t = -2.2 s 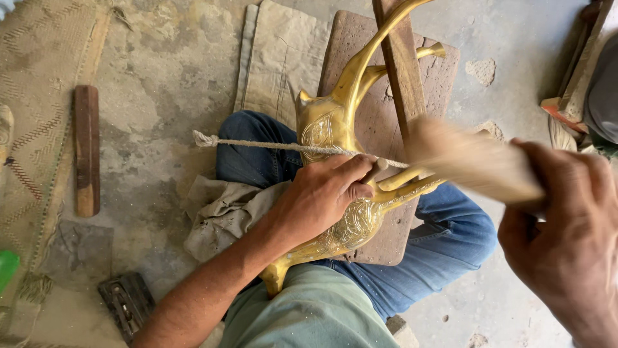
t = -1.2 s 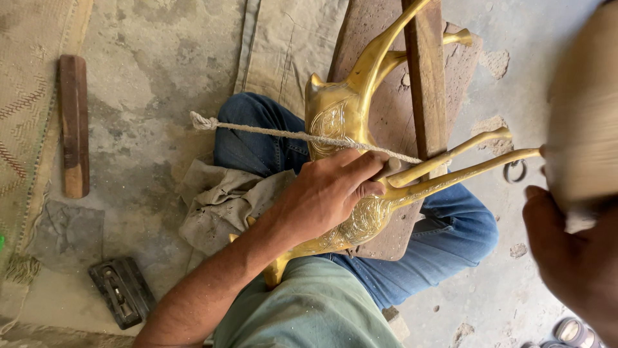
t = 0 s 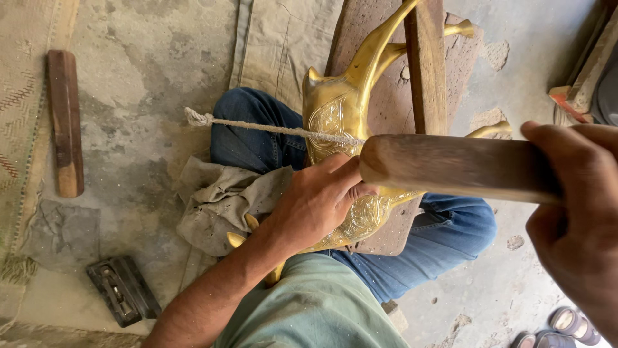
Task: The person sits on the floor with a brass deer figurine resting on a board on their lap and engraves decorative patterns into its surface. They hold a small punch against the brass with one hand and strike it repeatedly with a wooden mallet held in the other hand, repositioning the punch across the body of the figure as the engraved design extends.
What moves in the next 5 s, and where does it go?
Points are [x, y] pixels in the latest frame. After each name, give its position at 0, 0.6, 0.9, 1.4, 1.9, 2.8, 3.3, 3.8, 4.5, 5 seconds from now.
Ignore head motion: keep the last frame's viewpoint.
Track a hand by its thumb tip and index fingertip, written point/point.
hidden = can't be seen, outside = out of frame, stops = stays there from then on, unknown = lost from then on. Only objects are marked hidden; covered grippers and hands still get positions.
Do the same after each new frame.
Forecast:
wooden mallet: [473, 167] [517, 123] [507, 149] [499, 154] [450, 152] [440, 131] [432, 145] [425, 139] [422, 166] [411, 157]
small metal punch: [368, 164] [369, 165] [365, 172] [353, 171] hidden hidden hidden hidden hidden hidden
left hand: [377, 188]/[379, 160] [374, 185]/[369, 162] [374, 189]/[367, 171] [367, 188]/[357, 169] [366, 190]/[355, 175] [366, 171]/[357, 159] [364, 174]/[353, 166] [357, 178]/[351, 167] [349, 185]/[345, 169] [355, 179]/[345, 167]
right hand: [539, 172]/[532, 117] [543, 172]/[527, 115] [543, 174]/[527, 119] [559, 191]/[550, 116] [530, 176]/[507, 126] [525, 154]/[534, 101] [535, 169]/[512, 126] [522, 160]/[493, 107] [503, 179]/[487, 137] [503, 161]/[490, 118]

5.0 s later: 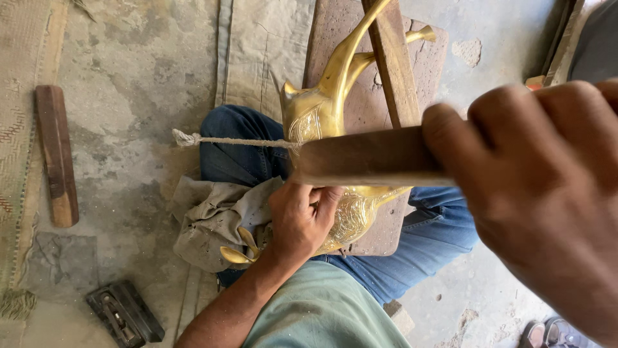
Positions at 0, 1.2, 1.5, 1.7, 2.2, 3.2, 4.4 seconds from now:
wooden mallet: [386, 158] [373, 170] [341, 191] [342, 184] [361, 180] [478, 168] [440, 145]
left hand: [341, 184]/[330, 173] [335, 192]/[328, 179] [335, 191]/[321, 190] [329, 194]/[323, 184] [333, 194]/[320, 186] [368, 187]/[370, 162] [366, 188]/[358, 164]
right hand: [471, 154]/[451, 115] [448, 160]/[439, 131] [434, 167]/[428, 141] [439, 161]/[429, 129] [445, 187]/[436, 144] [436, 219]/[471, 197] [425, 220]/[445, 196]

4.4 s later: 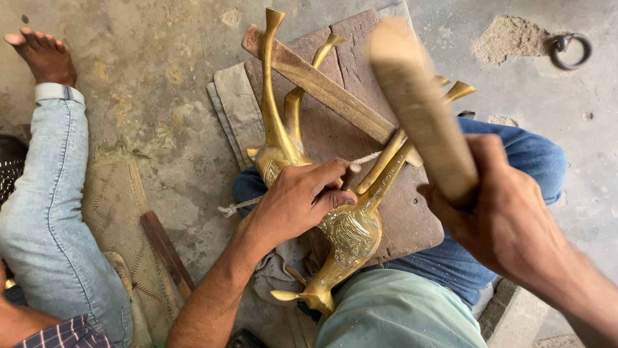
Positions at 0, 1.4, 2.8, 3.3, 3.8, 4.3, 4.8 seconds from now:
wooden mallet: [425, 116] [399, 143] [400, 152] [386, 94] [304, 190] [321, 199] [467, 90]
small metal punch: [350, 175] [322, 167] [334, 173] [315, 182] [324, 175] [333, 168] [343, 160]
left hand: [356, 199]/[343, 179] [343, 189]/[327, 177] [347, 188]/[340, 170] [332, 191]/[321, 189] [333, 202]/[325, 194] [330, 205]/[320, 196] [354, 181]/[341, 156]
right hand: [446, 199]/[458, 163] [438, 194]/[456, 150] [465, 192]/[464, 143] [425, 160]/[450, 102] [373, 156]/[334, 126] [409, 170]/[370, 141] [485, 163]/[507, 99]

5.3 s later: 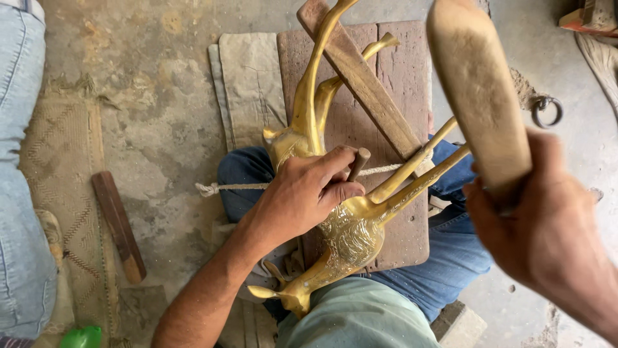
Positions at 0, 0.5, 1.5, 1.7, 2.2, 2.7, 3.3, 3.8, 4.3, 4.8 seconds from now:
wooden mallet: [480, 102] [446, 112] [409, 137] [418, 124] [443, 105] [352, 129] [390, 168] [526, 225] [536, 221] [533, 227]
small metal punch: [356, 166] [354, 166] [355, 164] [354, 162] [311, 160] [323, 164] [286, 174] [261, 180] [251, 267] [370, 296]
brass deer figurine: [343, 215] [343, 215] [343, 215] [343, 215] [343, 215] [343, 215] [343, 215] [343, 215] [334, 202] [382, 207]
left hand: [365, 192]/[350, 169] [364, 191]/[352, 167] [362, 190]/[347, 172] [361, 186]/[347, 168] [335, 174]/[323, 164] [341, 173]/[328, 164] [322, 174]/[313, 165] [274, 187]/[259, 165] [263, 270]/[260, 259] [378, 316]/[367, 309]
right hand: [484, 189]/[499, 134] [469, 183]/[493, 127] [475, 187]/[478, 140] [482, 185]/[479, 139] [485, 185]/[498, 113] [445, 147]/[432, 97] [481, 179]/[466, 133] [488, 227]/[500, 224] [494, 227]/[506, 219] [489, 234]/[502, 225]

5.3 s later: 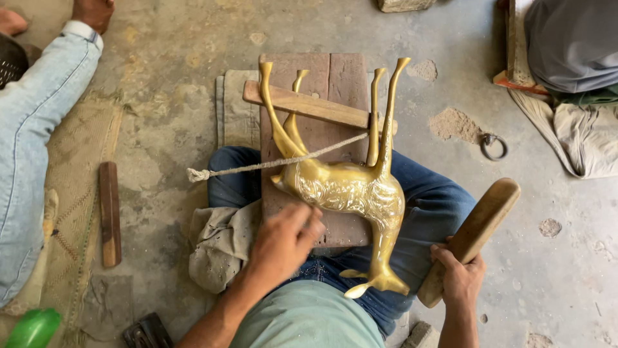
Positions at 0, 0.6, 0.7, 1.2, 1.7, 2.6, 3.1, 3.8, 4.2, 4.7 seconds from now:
wooden mallet: [471, 240] [471, 235] [485, 222] [465, 86] [407, 89] [400, 121] [398, 117] [492, 164] [496, 164] [447, 184]
small metal punch: [311, 217] [326, 147] [337, 147] [340, 152] [340, 152] [343, 156] [340, 156] [374, 168] [374, 168] [366, 171]
left hand: [320, 222]/[312, 219] [339, 164]/[329, 150] [350, 164]/[335, 153] [353, 166]/[336, 159] [353, 164]/[336, 161] [353, 166]/[338, 160] [353, 167]/[337, 165] [369, 184]/[373, 159] [367, 185]/[370, 163] [366, 187]/[369, 166]
right hand: [438, 248]/[449, 240] [445, 243]/[457, 242] [453, 237]/[470, 231] [456, 136]/[479, 101] [451, 110]/[441, 79] [442, 106]/[428, 90] [445, 106]/[430, 86] [471, 200]/[495, 164] [465, 211]/[471, 174] [458, 207]/[463, 173]

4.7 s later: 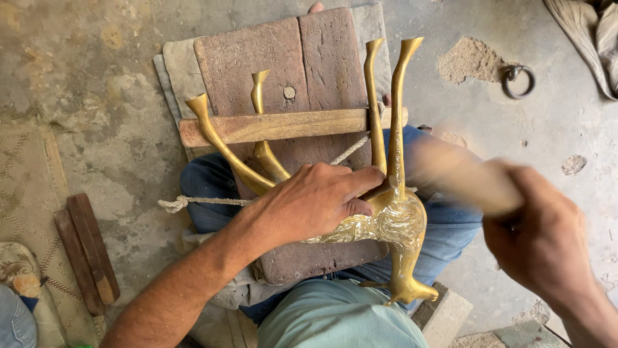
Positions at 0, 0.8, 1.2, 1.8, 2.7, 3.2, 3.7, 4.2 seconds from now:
wooden mallet: [473, 181] [469, 223] [475, 237] [465, 234] [562, 223] [574, 270] [499, 220] [465, 214]
small metal punch: [372, 190] [374, 196] [223, 216] [236, 216] [227, 187] [348, 157] [392, 174] [392, 181]
brass deer figurine: [362, 222] [362, 222] [362, 222] [362, 222] [378, 214] [389, 227] stops
flat wooden brace bar: [293, 126] [293, 126] [293, 126] [293, 126] [287, 151] [283, 161] stops
knotted white rope: [237, 202] [237, 202] [237, 202] [237, 202] [260, 187] [253, 186] stops
left hand: [375, 213]/[374, 182] [370, 212]/[372, 190] [246, 222]/[236, 211] [256, 224]/[247, 216] [240, 195]/[226, 186] [357, 188]/[346, 164] [377, 198]/[388, 170] [373, 183]/[385, 173]
right hand: [487, 209]/[495, 168] [489, 240]/[495, 206] [449, 237]/[465, 231] [444, 223]/[456, 220] [520, 216]/[530, 197] [547, 251]/[570, 250] [456, 273]/[500, 234] [442, 266]/[490, 229]

